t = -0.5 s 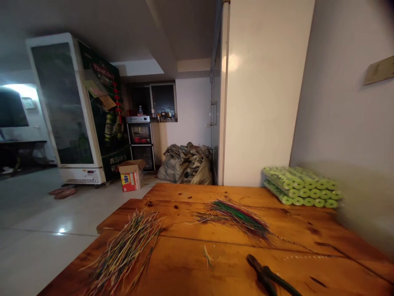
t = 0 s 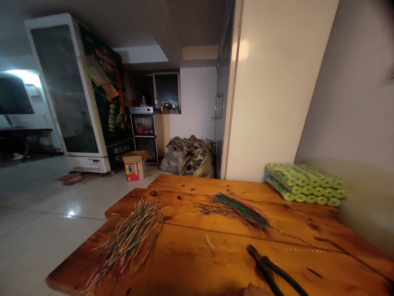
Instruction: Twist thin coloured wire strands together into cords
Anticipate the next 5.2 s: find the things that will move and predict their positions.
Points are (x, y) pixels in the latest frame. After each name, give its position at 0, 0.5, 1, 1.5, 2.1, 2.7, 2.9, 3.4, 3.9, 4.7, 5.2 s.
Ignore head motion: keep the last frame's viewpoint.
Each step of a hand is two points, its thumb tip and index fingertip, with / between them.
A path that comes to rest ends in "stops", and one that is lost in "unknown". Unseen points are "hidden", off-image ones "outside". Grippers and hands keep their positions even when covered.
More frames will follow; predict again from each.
green and yellow wire strand bunch: hidden (211, 288) (208, 295) outside outside outside outside outside outside outside outside

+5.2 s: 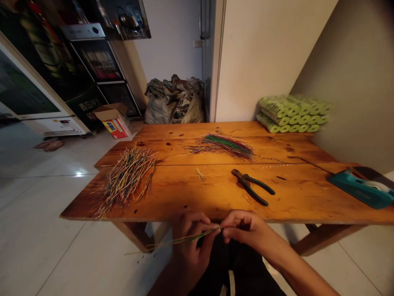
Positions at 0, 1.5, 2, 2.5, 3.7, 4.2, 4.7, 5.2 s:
green and yellow wire strand bunch: (194, 236) (206, 217) (135, 171) hidden hidden hidden hidden hidden
orange, red and green wire strand bunch: hidden hidden hidden hidden (271, 169) (240, 201) (228, 203) (220, 209)
left hand: (211, 226)/(215, 228) (223, 229)/(225, 232) (136, 177)/(137, 177) (125, 160)/(116, 164) (216, 196)/(219, 194) (241, 192)/(247, 190) (226, 194)/(230, 191) (223, 201)/(226, 198)
right hand: (220, 230)/(220, 232) (221, 231)/(218, 244) unknown

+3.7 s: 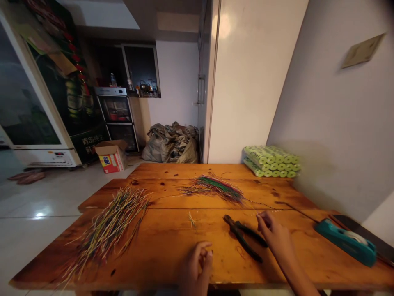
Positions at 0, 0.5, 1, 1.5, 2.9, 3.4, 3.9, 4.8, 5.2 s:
orange, red and green wire strand bunch: (257, 215) (229, 253) (218, 256) (211, 265) outside outside outside outside outside
left hand: (208, 248)/(210, 245) (229, 242)/(236, 240) (216, 244)/(221, 241) (213, 253)/(217, 249) (227, 280)/(229, 281) (233, 285)/(236, 286) (232, 288)/(234, 286) (230, 291)/(234, 292) outside
right hand: (256, 215)/(257, 222) (236, 281)/outside (231, 291)/outside (254, 289)/outside (244, 212)/(247, 212) (256, 286)/(251, 281) outside outside outside

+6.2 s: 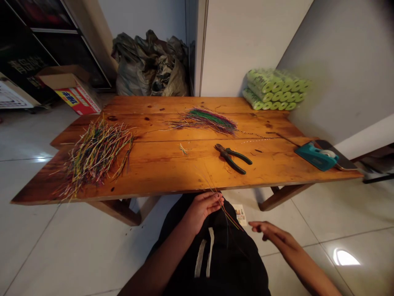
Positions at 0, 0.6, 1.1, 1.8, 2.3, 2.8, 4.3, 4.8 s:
orange, red and green wire strand bunch: (222, 206) (218, 214) (200, 197) (195, 196) (199, 197) (211, 197) (209, 188) (194, 172)
left hand: (220, 195)/(222, 195) (221, 210)/(223, 209) (198, 189)/(198, 193) (195, 191)/(196, 193) (196, 190)/(199, 191) (210, 190)/(212, 189) (206, 179)/(206, 181) (192, 168)/(190, 167)
right hand: (259, 225)/(248, 225) (219, 215)/(219, 231) (214, 136)/(214, 135) (208, 132)/(209, 128) (218, 131)/(218, 133) (246, 174)/(245, 175) (240, 206)/(237, 203) (253, 198)/(253, 199)

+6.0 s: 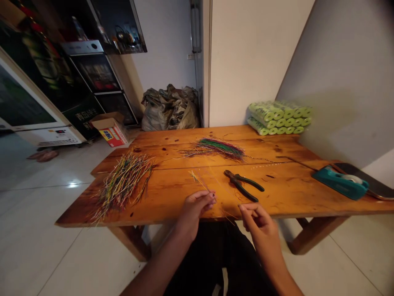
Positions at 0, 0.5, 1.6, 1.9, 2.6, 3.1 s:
orange, red and green wire strand bunch: (214, 200) (216, 214) (205, 227) (214, 238) (217, 248) (218, 249)
left hand: (215, 195)/(215, 194) (215, 207)/(213, 207) (202, 219)/(200, 221) (214, 229)/(208, 227) (220, 245)/(203, 242) (221, 250)/(208, 245)
right hand: (241, 207)/(241, 211) (233, 225)/(234, 231) (225, 221)/(220, 219) (219, 211)/(219, 212) (215, 238)/(218, 239) (218, 238)/(221, 231)

